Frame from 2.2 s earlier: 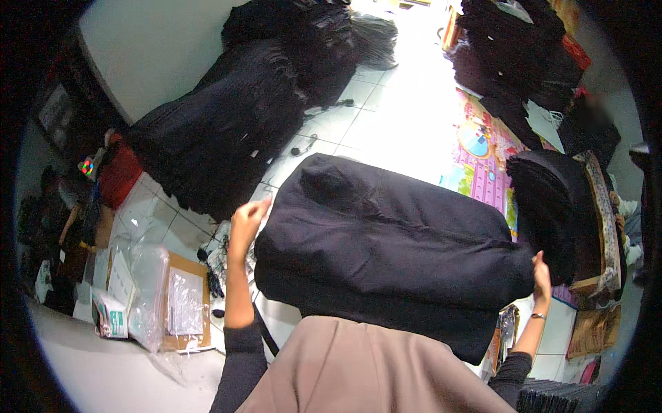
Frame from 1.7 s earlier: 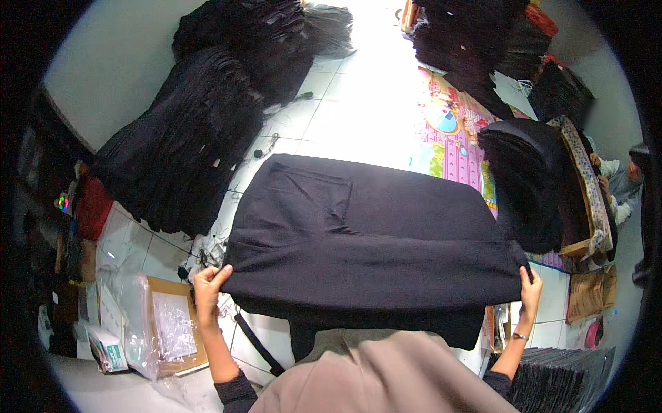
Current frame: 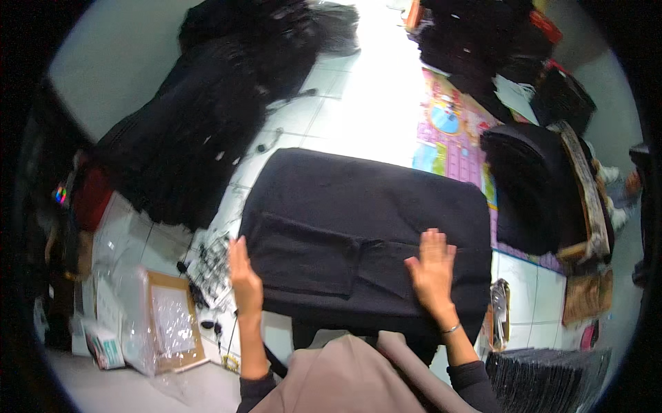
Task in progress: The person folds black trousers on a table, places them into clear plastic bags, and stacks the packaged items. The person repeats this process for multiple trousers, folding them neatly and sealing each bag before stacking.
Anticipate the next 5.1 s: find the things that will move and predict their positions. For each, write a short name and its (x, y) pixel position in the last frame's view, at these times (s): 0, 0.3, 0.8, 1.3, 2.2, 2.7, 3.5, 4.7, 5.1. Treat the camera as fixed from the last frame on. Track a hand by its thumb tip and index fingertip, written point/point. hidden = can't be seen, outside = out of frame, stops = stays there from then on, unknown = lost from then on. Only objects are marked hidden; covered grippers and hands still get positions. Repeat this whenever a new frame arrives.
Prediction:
black garment with white tag: (367, 248) (373, 253) (381, 255) (398, 265) (373, 245) (369, 229) (381, 249) (370, 247) (383, 230)
left hand: (270, 254)/(264, 232) (238, 275)/(229, 282) (228, 266)/(216, 289) (214, 276)/(202, 293) (233, 177)/(235, 175) (262, 152)/(264, 158) (247, 238)/(243, 230) (231, 186)/(221, 203) (250, 208)/(231, 176)
right hand: (396, 265)/(412, 236) (484, 241)/(483, 245) (491, 281)/(473, 284) (514, 292)/(523, 277) (482, 218)/(482, 211) (468, 182)/(469, 182) (501, 260)/(506, 249) (488, 221)/(487, 226) (499, 227)/(497, 208)

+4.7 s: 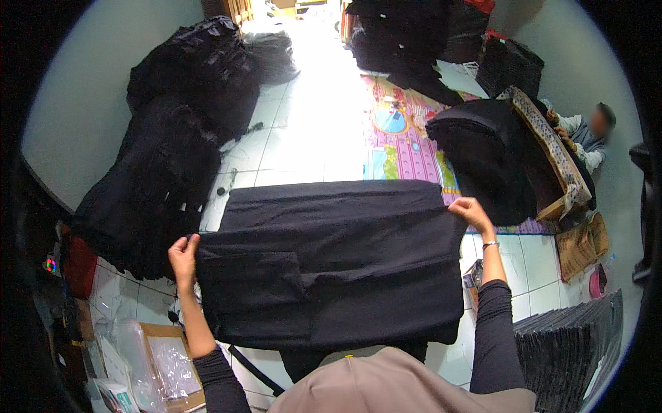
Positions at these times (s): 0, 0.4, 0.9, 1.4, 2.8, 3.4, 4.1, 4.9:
black garment with white tag: (331, 263) (336, 245) (330, 245) (334, 261) (344, 256) (344, 254) (367, 262) (339, 256)
left hand: (196, 234)/(190, 251) (214, 250)/(192, 225) (214, 280)/(227, 257) (257, 293)/(244, 258) (395, 273)/(414, 250) (396, 274)/(416, 260) (427, 212)/(427, 204) (449, 303)/(440, 281)
right hand: (449, 207)/(450, 212) (458, 211)/(452, 193) (449, 242)/(441, 229) (407, 311)/(402, 254) (455, 266)/(449, 247) (431, 206)/(433, 205) (440, 287)/(445, 258) (449, 293)/(457, 294)

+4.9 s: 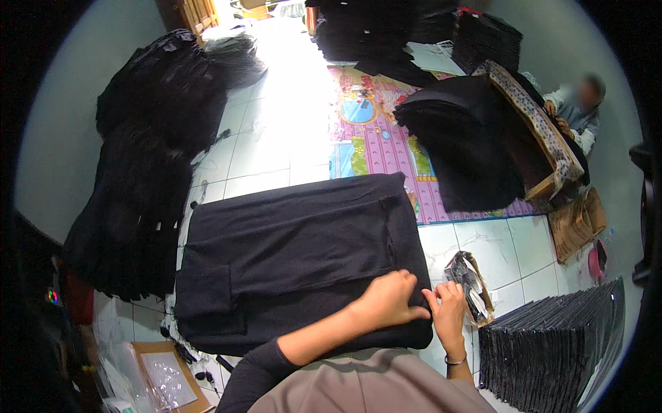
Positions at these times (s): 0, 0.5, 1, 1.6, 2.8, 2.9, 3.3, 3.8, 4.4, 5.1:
black garment with white tag: (300, 263) (292, 273) (294, 278) (238, 286) (277, 230) (300, 244) (306, 261) (309, 267) (319, 259) (314, 264)
left hand: (421, 307)/(410, 283) (423, 301)/(417, 289) (441, 316)/(447, 303) (231, 327)/(233, 332) (195, 209)/(191, 190) (218, 212)/(225, 191) (260, 329)/(255, 320) (263, 269)/(257, 257) (284, 227)/(264, 210) (245, 231)/(240, 220)
right hand: (424, 293)/(434, 294) (428, 293)/(437, 298) (423, 222)/(417, 215) (235, 215)/(239, 209) (223, 313)/(276, 317) (254, 333)/(260, 325) (376, 309)/(375, 293) (377, 293)/(379, 271) (338, 193)/(350, 187) (363, 282)/(373, 252)

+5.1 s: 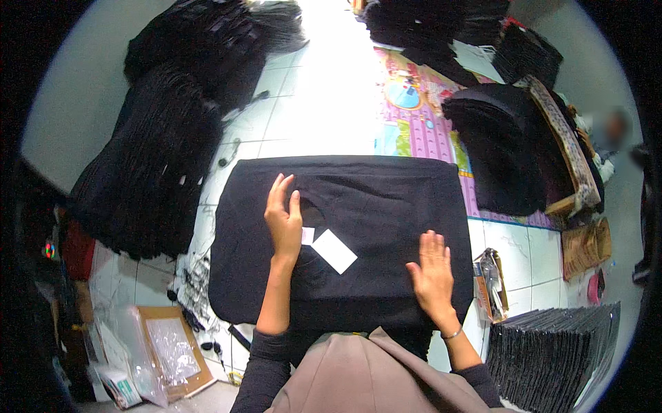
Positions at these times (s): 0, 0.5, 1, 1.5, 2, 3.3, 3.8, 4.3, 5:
black garment with white tag: (367, 237) (352, 239) (362, 241) (362, 260) (355, 240) (344, 246) (344, 250) (422, 263) (421, 262)
clear plastic bag: hidden hidden hidden hidden hidden (148, 347) (112, 346) (269, 230) (282, 227)
left hand: (297, 194)/(291, 181) (301, 300)/(280, 253) (291, 289)/(312, 270) (289, 257)/(283, 241) (313, 204)/(298, 213) (130, 323)/(130, 323) (117, 313)/(119, 318) (338, 243)/(316, 217) (268, 301)/(291, 267)
right hand: (409, 262)/(424, 234) (338, 221)/(342, 217) (316, 243)/(320, 207) (444, 289)/(444, 283) (421, 213)/(423, 208) (331, 214)/(315, 200) (321, 230)/(302, 209) (423, 236)/(424, 204) (426, 236)/(431, 206)

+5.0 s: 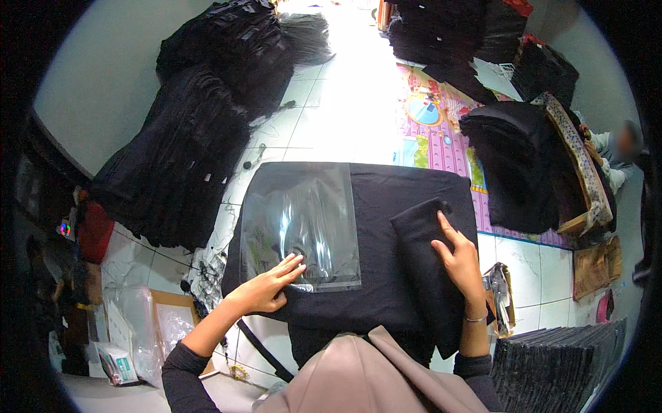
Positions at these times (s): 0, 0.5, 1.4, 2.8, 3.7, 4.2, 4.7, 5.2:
black garment with white tag: (429, 268) (431, 277) (386, 276) (383, 291) (367, 271) (367, 232) (361, 229) (360, 233)
clear plastic bag: (300, 227) (308, 238) (299, 225) (329, 223) (335, 241) (354, 231) stops
left hand: (279, 296)/(305, 265) (298, 326)/(308, 288) (330, 239)/(334, 231) (390, 263)/(401, 242) (331, 299)/(320, 283) (375, 313)/(352, 288) (363, 310)/(362, 306) (306, 282)/(304, 274)
right hand: (435, 244)/(442, 215) (436, 252)/(444, 221) (389, 252)/(389, 217) (373, 278)/(362, 250) (408, 305)/(408, 312) (408, 282)/(419, 274) (356, 306)/(346, 285) (298, 221)/(283, 205)

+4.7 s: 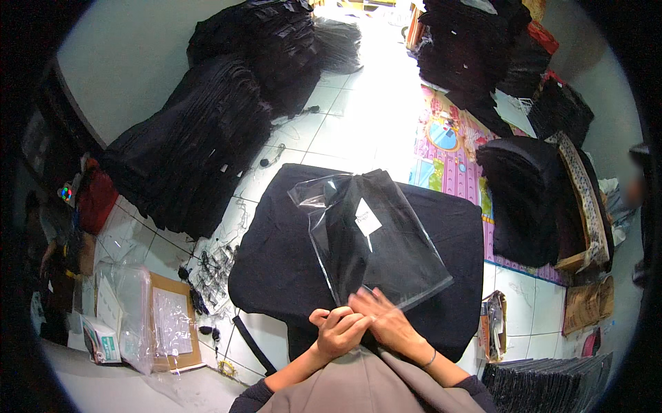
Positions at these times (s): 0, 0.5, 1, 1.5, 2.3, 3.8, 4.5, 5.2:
black garment with white tag: (378, 243) (373, 246) (367, 243) (365, 241) (370, 241) (395, 275) (390, 270) (375, 270)
clear plastic bag: (370, 240) (367, 243) (363, 240) (365, 241) (370, 241) (395, 271) (390, 266) (376, 268)
left hand: (370, 321)/(371, 317) (319, 287)/(316, 279) (331, 281)/(330, 290) (304, 235)/(306, 236) (308, 203)/(302, 182) (362, 339)/(375, 320) (349, 335)/(362, 327) (295, 302)/(294, 298)
right hand: (361, 317)/(355, 295) (313, 226)/(300, 208) (315, 218)/(303, 195) (302, 218)/(296, 194) (362, 323)/(341, 310) (425, 276)/(448, 253) (336, 234)/(341, 206) (429, 304)/(432, 282)

